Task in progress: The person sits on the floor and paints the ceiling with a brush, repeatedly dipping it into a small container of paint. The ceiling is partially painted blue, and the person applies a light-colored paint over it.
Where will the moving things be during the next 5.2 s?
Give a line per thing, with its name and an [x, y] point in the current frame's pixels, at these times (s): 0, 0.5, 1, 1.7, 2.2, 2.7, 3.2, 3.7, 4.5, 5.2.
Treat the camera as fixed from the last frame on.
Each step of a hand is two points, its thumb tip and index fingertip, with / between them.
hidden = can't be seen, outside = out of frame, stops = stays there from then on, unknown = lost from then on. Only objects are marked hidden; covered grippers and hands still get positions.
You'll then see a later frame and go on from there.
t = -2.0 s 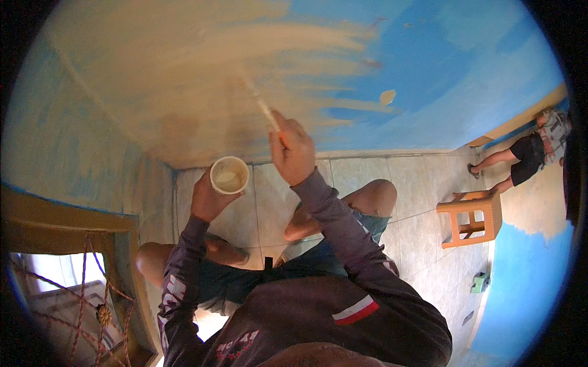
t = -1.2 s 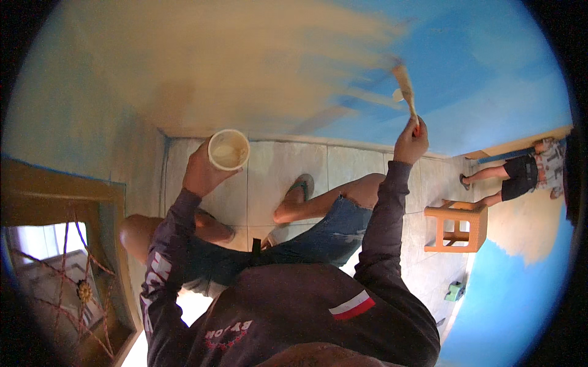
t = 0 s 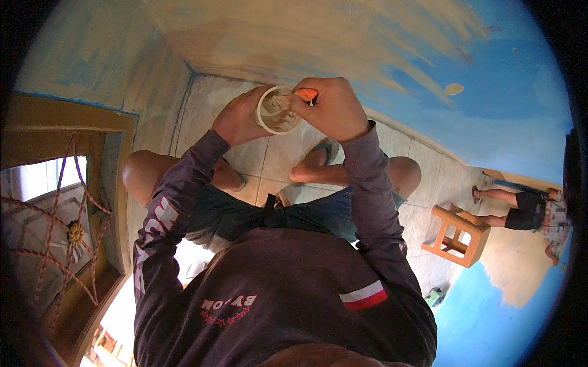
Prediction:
small white paint cup: [278, 110] [281, 113] [283, 110] [278, 102] [269, 94] [265, 88] stops
paintbrush with orange-tipped handle: [292, 100] [290, 103] [300, 99] [318, 104] [320, 105] [316, 104] [313, 101] [319, 93] [422, 68] [343, 32]
left hand: [281, 130]/[278, 89] [282, 134]/[279, 91] [283, 132]/[280, 89] [283, 125]/[276, 84] [278, 120]/[268, 80] [275, 115]/[263, 76] stops
right hand: [292, 99]/[299, 95] [286, 102]/[296, 99] [302, 98]/[309, 97] [349, 95]/[341, 101] [346, 104]/[337, 105] [336, 116]/[329, 118] [337, 115]/[329, 119] [343, 106]/[334, 109] [430, 90]/[431, 85] [358, 52]/[360, 46]

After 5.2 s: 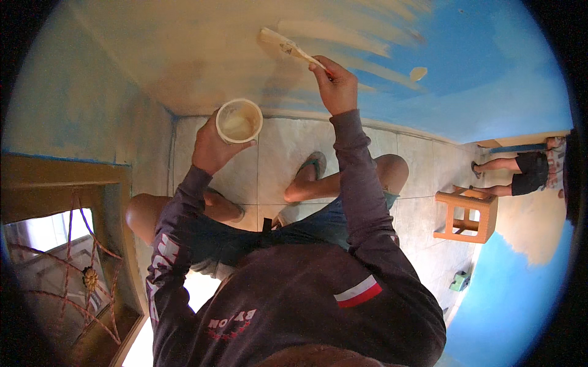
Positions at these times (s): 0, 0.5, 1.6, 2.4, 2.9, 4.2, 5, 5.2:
paintbrush with orange-tipped handle: [296, 50] [395, 75] [380, 56] [287, 60] [391, 80] [372, 62] [310, 21] [342, 22]
right hand: [314, 66]/[315, 60] [406, 96]/[408, 91] [393, 76]/[394, 70] [305, 75]/[307, 68] [403, 101]/[403, 96] [387, 81]/[387, 75] [338, 38]/[337, 33] [365, 40]/[365, 36]

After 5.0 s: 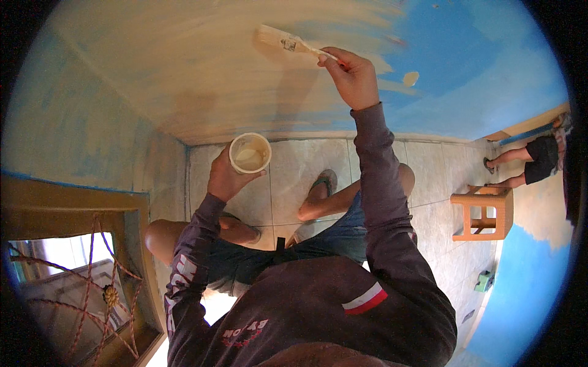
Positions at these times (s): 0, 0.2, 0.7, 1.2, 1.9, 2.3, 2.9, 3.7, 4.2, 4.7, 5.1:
paintbrush with orange-tipped handle: [298, 46] [328, 42] [431, 79] [303, 56] [431, 77] [378, 53] [339, 35] [399, 49] [371, 36] [458, 84] [338, 67]
right hand: [325, 59]/[324, 53] [352, 56]/[352, 51] [443, 98]/[443, 94] [331, 69]/[329, 63] [444, 95]/[444, 92] [398, 85]/[396, 67] [372, 56]/[356, 36] [417, 79]/[412, 60] [397, 56]/[388, 39] [465, 105]/[465, 91] [363, 84]/[358, 68]

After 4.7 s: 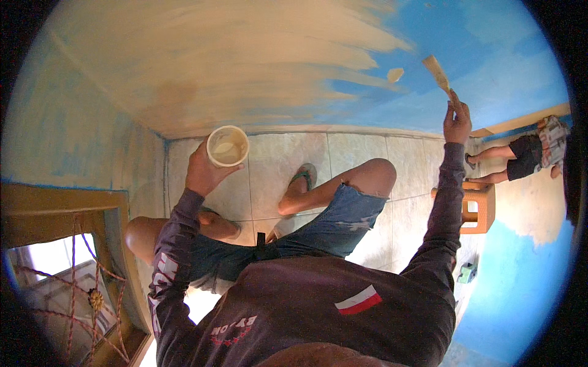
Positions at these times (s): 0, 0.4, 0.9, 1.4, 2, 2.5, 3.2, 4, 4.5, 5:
paintbrush with orange-tipped handle: [443, 82] [321, 61] [399, 48] [415, 86] [325, 76] [420, 106] [370, 84] [386, 81] [313, 83] [407, 104]
right hand: [449, 103]/[450, 89] [347, 78]/[342, 62] [413, 69]/[413, 56] [418, 109]/[420, 98] [343, 93]/[339, 80] [424, 124]/[426, 113] [385, 99]/[383, 87] [375, 100]/[384, 93] [323, 105]/[324, 93] [407, 115]/[409, 112]

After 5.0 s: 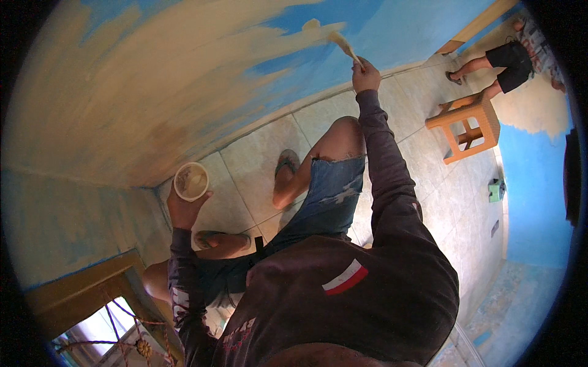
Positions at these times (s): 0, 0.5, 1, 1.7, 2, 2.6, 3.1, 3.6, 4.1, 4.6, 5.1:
small white paint cup: [191, 182] [196, 179] stops
paintbrush with orange-tipped handle: [348, 50] [277, 63] [166, 111] [350, 27] [346, 28] [348, 23] [299, 71] [302, 63] [339, 57] [220, 110] [284, 75]
right hand: [354, 61]/[355, 57] [273, 86]/[277, 76] [185, 116]/[178, 107] [363, 38]/[365, 35] [360, 43]/[361, 38] [362, 32]/[362, 28] [320, 81]/[319, 75] [319, 68]/[319, 64] [333, 75]/[335, 70] [234, 129]/[234, 116] [298, 88]/[298, 81]

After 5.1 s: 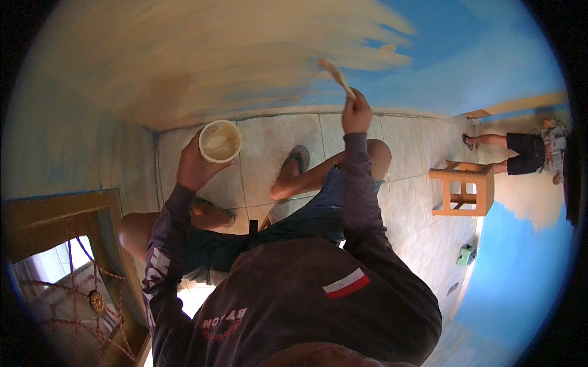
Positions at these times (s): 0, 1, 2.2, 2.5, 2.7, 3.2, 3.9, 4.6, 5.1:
small white paint cup: [221, 141] [230, 144] [235, 143] [240, 146] [244, 149] [245, 152] [244, 149] [233, 140] [227, 141]
paintbrush with orange-tipped handle: [339, 79] [252, 78] [274, 132] [266, 141] [265, 143] [260, 142] [264, 140] [268, 134] [262, 140]
left hand: [233, 162]/[216, 128] [241, 165]/[224, 129] [244, 164]/[230, 131] [247, 167]/[234, 133] [250, 170]/[237, 137] [252, 172]/[239, 137] [251, 170]/[236, 135] [243, 161]/[225, 129] [237, 157]/[222, 131]
right hand: [347, 96]/[349, 90] [277, 86]/[273, 76] [298, 130]/[293, 123] [283, 137]/[278, 131] [274, 137]/[271, 133] [266, 138]/[265, 134] [275, 136]/[274, 130] [292, 127]/[287, 127] [286, 145]/[283, 142]

